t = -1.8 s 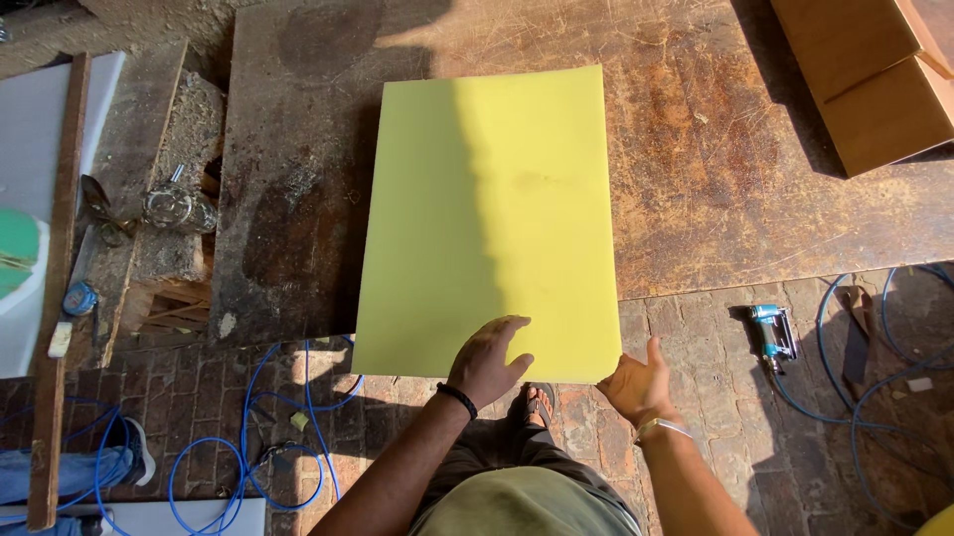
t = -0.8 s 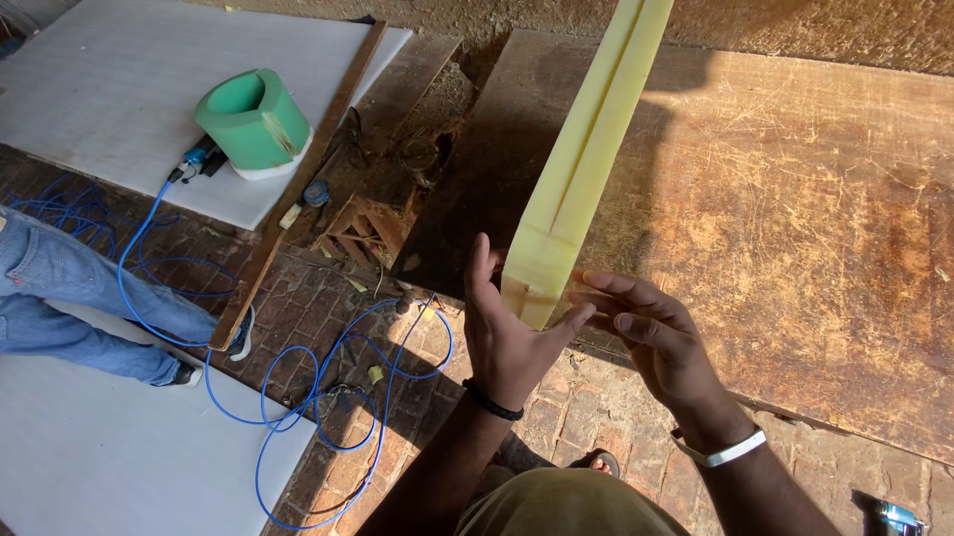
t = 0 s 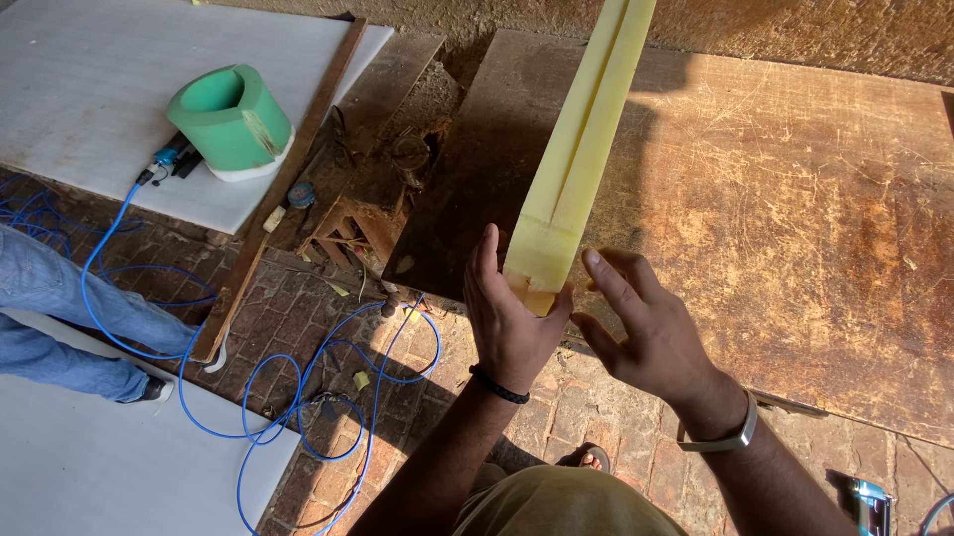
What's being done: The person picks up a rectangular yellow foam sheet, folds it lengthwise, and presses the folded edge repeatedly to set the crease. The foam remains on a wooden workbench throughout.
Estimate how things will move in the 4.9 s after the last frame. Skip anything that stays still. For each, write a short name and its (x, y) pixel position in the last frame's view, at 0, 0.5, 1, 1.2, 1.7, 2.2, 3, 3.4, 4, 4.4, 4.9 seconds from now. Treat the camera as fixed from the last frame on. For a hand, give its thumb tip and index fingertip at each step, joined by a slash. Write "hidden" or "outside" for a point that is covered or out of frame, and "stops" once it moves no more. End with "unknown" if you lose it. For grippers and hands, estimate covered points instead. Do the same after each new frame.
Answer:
yellow foam slab: (578, 152) (600, 149) (798, 211) outside outside outside outside stops
left hand: (566, 283)/(487, 228) (581, 278)/(504, 226) (731, 362)/(813, 322) (778, 388)/(874, 330) outside outside outside outside outside outside outside
right hand: (573, 324)/(587, 247) (615, 282)/(620, 253) (681, 299)/(655, 270) (764, 274)/(731, 246) outside outside outside outside outside outside outside

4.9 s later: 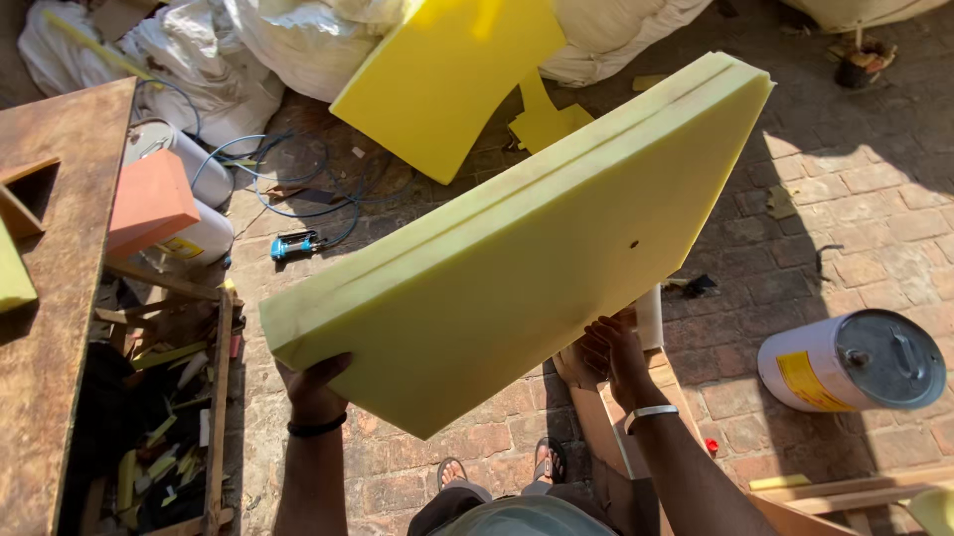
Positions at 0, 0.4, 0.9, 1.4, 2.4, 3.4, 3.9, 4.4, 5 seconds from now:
yellow foam slab with dark spot: (514, 253) (134, 418) outside outside outside outside outside outside outside
left hand: (342, 358)/(317, 310) outside outside outside outside outside outside outside outside
right hand: (595, 315)/(589, 309) (254, 360)/(260, 341) outside outside outside outside outside outside outside

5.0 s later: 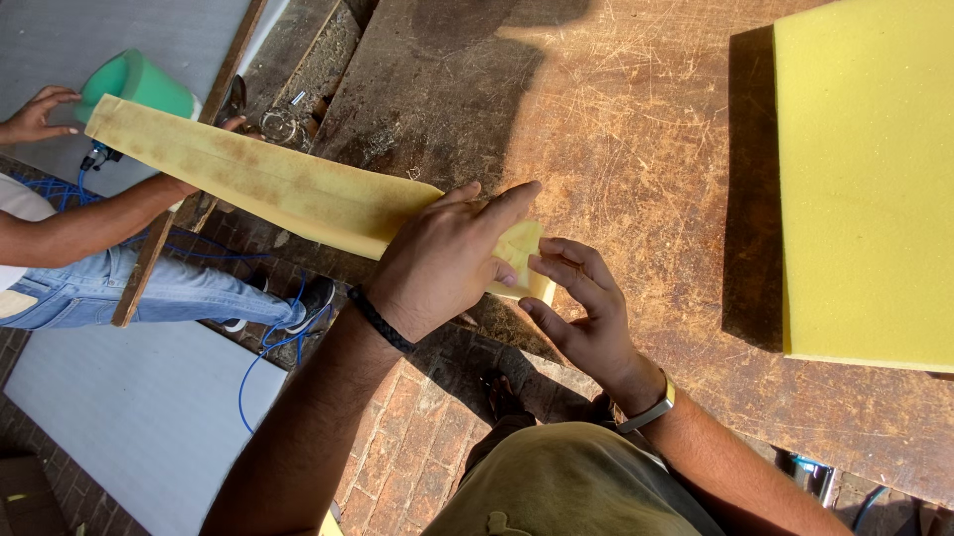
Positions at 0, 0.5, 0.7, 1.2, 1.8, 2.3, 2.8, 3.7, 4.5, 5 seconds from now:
yellow foam slab with dark spot: (320, 201) (328, 200) (332, 206) (330, 208) (333, 217) (340, 212) (291, 194) (477, 203) (314, 181) (292, 185)
left hand: (517, 263)/(534, 182) (518, 239)/(532, 201) (513, 276)/(535, 193) (505, 255)/(520, 237) (522, 286)/(553, 213) (522, 275)/(549, 218) (441, 254)/(432, 203) (258, 174)/(190, 123) (231, 143)/(268, 116) (269, 169)/(284, 152)
right hand: (520, 309)/(527, 262) (539, 306)/(544, 256) (526, 321)/(533, 263) (532, 315)/(530, 274) (502, 307)/(533, 242) (508, 298)/(532, 244) (483, 272)/(512, 191) (608, 254)/(632, 146) (240, 190)/(215, 127) (226, 194)/(210, 165)

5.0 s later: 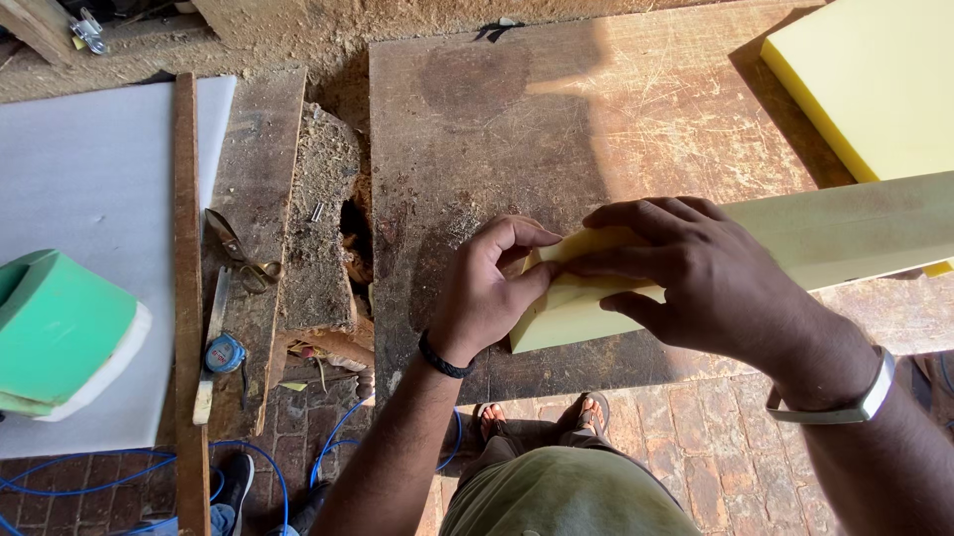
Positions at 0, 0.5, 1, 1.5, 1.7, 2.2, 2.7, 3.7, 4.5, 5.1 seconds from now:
yellow foam slab with dark spot: (775, 250) (780, 234) (801, 227) (799, 236) (789, 232) (798, 241) (805, 236) (822, 248) (839, 244) (873, 227)
left hand: (558, 264)/(553, 241) (564, 256)/(551, 256) (597, 305)/(526, 181) (585, 281)/(570, 257) (579, 274)/(556, 223) (572, 270)/(560, 262) (592, 310)/(537, 205) (591, 278)/(522, 190) (594, 258)/(588, 203) (630, 293)/(571, 169)
right hand: (589, 306)/(562, 277) (605, 286)/(584, 227) (635, 293)/(613, 254) (620, 307)/(595, 258) (608, 298)/(591, 264) (633, 303)/(619, 218) (601, 301)/(597, 250) (627, 287)/(635, 274) (653, 293)/(647, 273) (695, 308)/(663, 262)

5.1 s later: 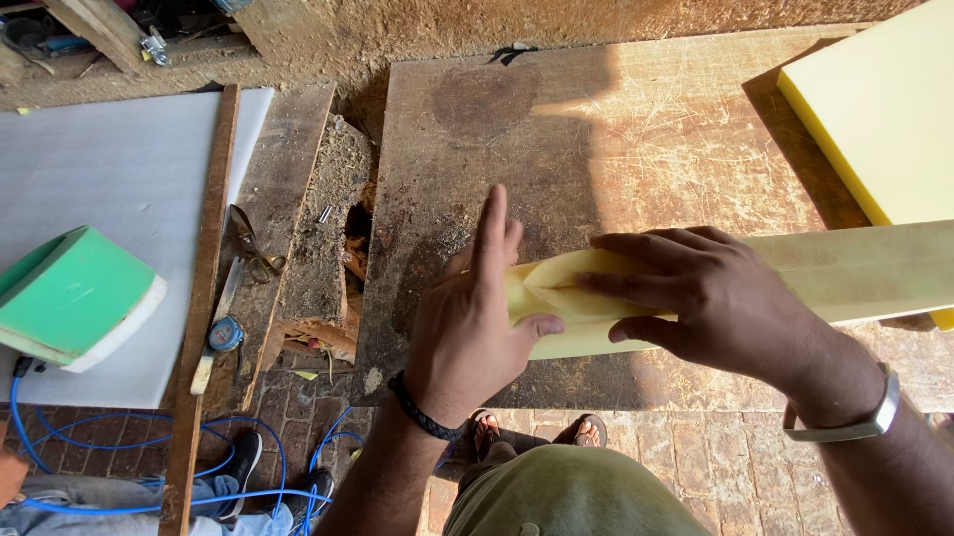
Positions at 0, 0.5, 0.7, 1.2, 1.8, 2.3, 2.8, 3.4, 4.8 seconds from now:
yellow foam slab with dark spot: (775, 275) (760, 280) (755, 284) (785, 307) (802, 300) (782, 296) (784, 290) (784, 282) (778, 292)
left hand: (554, 318)/(486, 198) (538, 280)/(522, 270) (541, 280)/(518, 275) (574, 297)/(547, 233) (593, 319)/(559, 238) (566, 275)/(543, 255) (590, 282)/(575, 216) (617, 281)/(594, 217) (627, 263)/(622, 258)
right hand: (611, 339)/(580, 292) (587, 319)/(572, 297) (629, 327)/(590, 246) (626, 338)/(606, 316) (667, 346)/(629, 307) (635, 333)/(593, 287) (680, 334)/(634, 287) (714, 323)/(663, 269) (715, 328)/(667, 282)

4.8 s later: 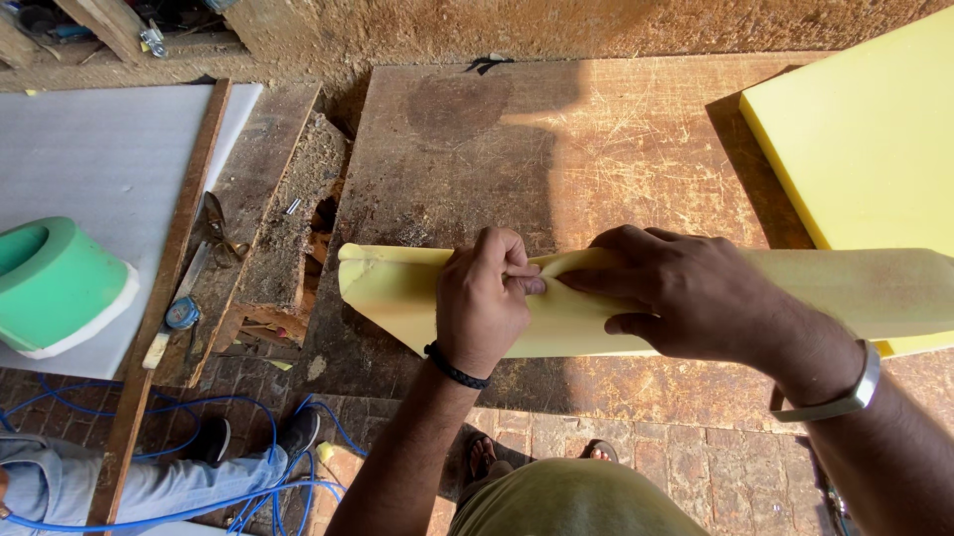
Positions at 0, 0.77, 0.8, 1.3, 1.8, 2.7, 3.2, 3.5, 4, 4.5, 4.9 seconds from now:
left hand: (531, 266)/(518, 260) (562, 275)/(544, 227) (560, 272)/(546, 234) (585, 301)/(559, 240) (584, 274)/(576, 266) (600, 264)/(600, 261) (625, 295)/(612, 266) (609, 278)/(617, 244) (589, 311)/(578, 260) (552, 275)/(554, 263) (534, 282)/(513, 223)
right hand: (595, 331)/(554, 285) (613, 331)/(580, 286) (611, 330)/(579, 286) (659, 336)/(616, 287) (636, 334)/(604, 288) (665, 333)/(633, 282) (640, 299)/(655, 211) (635, 290)/(662, 230) (655, 285)/(666, 212) (583, 276)/(591, 257) (558, 295)/(577, 226)

